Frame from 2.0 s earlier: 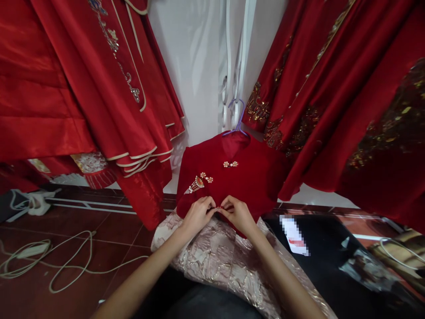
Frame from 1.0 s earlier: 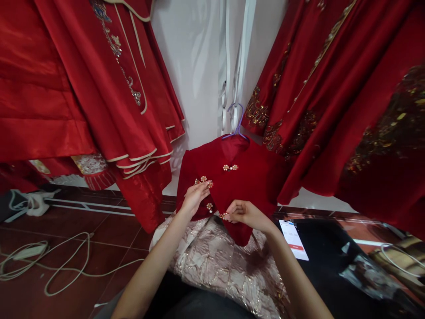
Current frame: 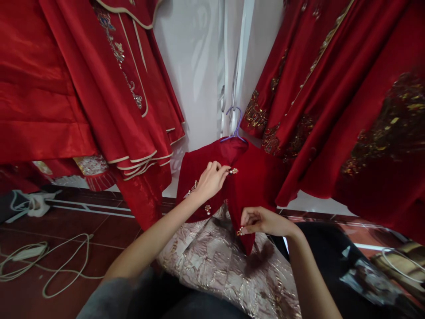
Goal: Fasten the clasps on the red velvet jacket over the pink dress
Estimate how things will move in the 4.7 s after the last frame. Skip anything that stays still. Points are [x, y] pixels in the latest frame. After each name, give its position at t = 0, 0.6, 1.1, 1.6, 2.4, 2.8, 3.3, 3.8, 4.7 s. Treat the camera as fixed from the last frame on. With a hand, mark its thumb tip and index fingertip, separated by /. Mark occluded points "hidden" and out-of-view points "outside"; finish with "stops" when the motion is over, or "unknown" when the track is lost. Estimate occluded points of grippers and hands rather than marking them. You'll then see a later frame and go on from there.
red velvet jacket: [232, 186] [236, 188] [233, 189] [232, 155] [231, 155] [183, 193] [178, 205] stops
pink brocade dress: [222, 261] [222, 261] [222, 261] [222, 261] [227, 235] [229, 238] [231, 238] [226, 238] [229, 245]
left hand: [228, 174]/[230, 171] [235, 176]/[236, 174] [216, 168]/[224, 152] [183, 152]/[185, 148] [187, 153]/[188, 153] [182, 184]/[182, 182] [204, 157]/[202, 148] [184, 167]/[182, 174] [237, 187]/[234, 189]
right hand: [242, 232]/[244, 226] [240, 235]/[242, 229] [231, 164]/[233, 152] [270, 165]/[276, 154] [253, 163]/[266, 151] [273, 164]/[276, 170] [276, 167]/[276, 161] [290, 180]/[289, 183] [304, 176]/[301, 175]

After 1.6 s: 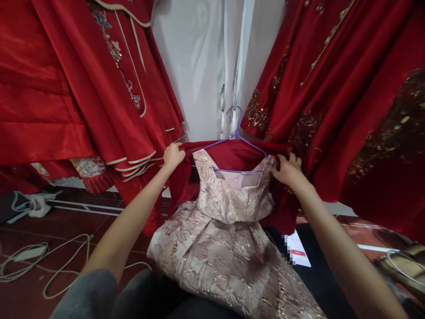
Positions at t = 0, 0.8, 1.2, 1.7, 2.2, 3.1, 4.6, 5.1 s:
red velvet jacket: [232, 157] [231, 157] [182, 197] [177, 209] stops
pink brocade dress: [227, 239] [227, 239] [229, 244] [231, 243] [225, 242] [229, 251] [228, 252] [223, 246]
left hand: [182, 154]/[184, 150] [186, 154]/[187, 154] [181, 186]/[181, 184] [204, 159]/[202, 150] [183, 169]/[181, 176] [237, 190]/[234, 191] [207, 170]/[208, 171] [180, 170]/[179, 171]
right hand: [271, 166]/[277, 155] [253, 164]/[267, 152] [275, 166]/[278, 171] [278, 169]/[277, 163] [292, 182]/[292, 185] [307, 178]/[304, 177] [272, 157]/[272, 156] [271, 159]/[273, 158]

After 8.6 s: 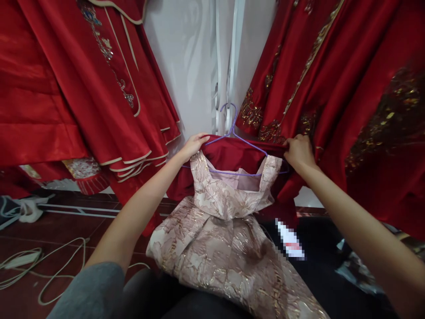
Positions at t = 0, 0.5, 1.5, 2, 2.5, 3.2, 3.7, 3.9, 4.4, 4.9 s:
red velvet jacket: [231, 155] [231, 156] [226, 177] [225, 184] [226, 187] [227, 188] [229, 187] [230, 187] [229, 183] [229, 181]
left hand: [211, 138]/[213, 138] [184, 139]/[184, 134] [223, 173]/[223, 162] [220, 173]/[219, 171] [223, 174]/[223, 171] [224, 175]/[225, 175] [227, 175]/[228, 177] [229, 174]/[228, 178] [220, 174]/[225, 174] [223, 187]/[229, 185]
right hand: [288, 149]/[282, 147] [298, 148]/[289, 141] [228, 179]/[234, 170] [228, 174]/[227, 171] [229, 169]/[230, 169] [227, 172]/[229, 168] [229, 173]/[229, 167] [230, 173]/[230, 166] [231, 197]/[238, 169] [234, 204]/[235, 192]

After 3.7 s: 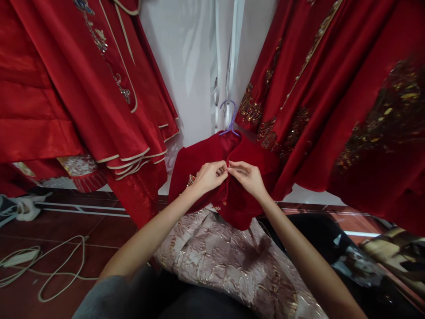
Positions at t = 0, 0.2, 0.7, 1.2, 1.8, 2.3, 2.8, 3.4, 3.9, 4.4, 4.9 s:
left hand: [227, 172]/[227, 174] [228, 171]/[227, 175] [219, 171]/[225, 171] [222, 184]/[229, 182] [203, 183]/[196, 177] [203, 181]/[201, 178] [198, 184]/[199, 180] [193, 211]/[198, 206] [199, 211]/[203, 204] [198, 209]/[197, 204] [197, 205]/[197, 202]
right hand: [229, 171]/[229, 165] [230, 170]/[230, 163] [230, 194]/[238, 166] [234, 201]/[235, 189] [206, 182]/[205, 177] [205, 179]/[203, 177] [211, 183]/[208, 180] [215, 209]/[217, 205] [215, 207]/[218, 204] [203, 202]/[204, 201] [205, 202]/[205, 201]

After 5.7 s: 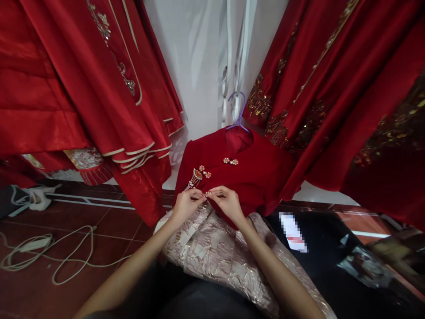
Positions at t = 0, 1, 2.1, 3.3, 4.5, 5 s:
red velvet jacket: [232, 175] [231, 175] [232, 176] [232, 177] [234, 181] [239, 152]
left hand: [206, 198]/[204, 197] [206, 199]/[204, 195] [206, 202]/[205, 201] [210, 173]/[211, 175] [232, 159]/[235, 152] [184, 144]/[185, 139]
right hand: [210, 194]/[210, 193] [208, 194]/[209, 194] [212, 205]/[213, 203] [225, 211]/[225, 205] [239, 171]/[236, 166] [263, 147]/[274, 141]

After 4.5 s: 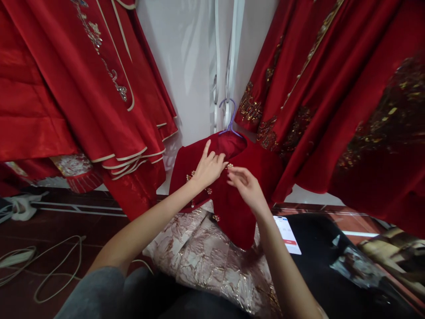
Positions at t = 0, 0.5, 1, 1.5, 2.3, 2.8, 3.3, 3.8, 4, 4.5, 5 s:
red velvet jacket: [227, 186] [232, 157] [228, 156] [179, 191] [184, 219] stops
pink brocade dress: [216, 261] [216, 261] [220, 237] [223, 231] [229, 226] [230, 227] [228, 229] [228, 233] stops
left hand: [224, 164]/[228, 157] [176, 149]/[178, 145] [170, 144]/[170, 145] [169, 188]/[165, 187] [197, 148]/[198, 151] [191, 151]/[193, 142] [179, 163]/[177, 166] [198, 168]/[201, 167] [213, 171]/[212, 171] [206, 175]/[208, 176] [208, 176]/[208, 179]
right hand: [230, 176]/[228, 171] [254, 152]/[265, 145] [254, 163]/[268, 164] [259, 156]/[266, 164] [262, 152]/[262, 151] [275, 158]/[272, 156] [293, 159]/[294, 158] [284, 185]/[282, 183] [282, 171]/[279, 169] [315, 177]/[313, 175] [308, 162]/[306, 159]

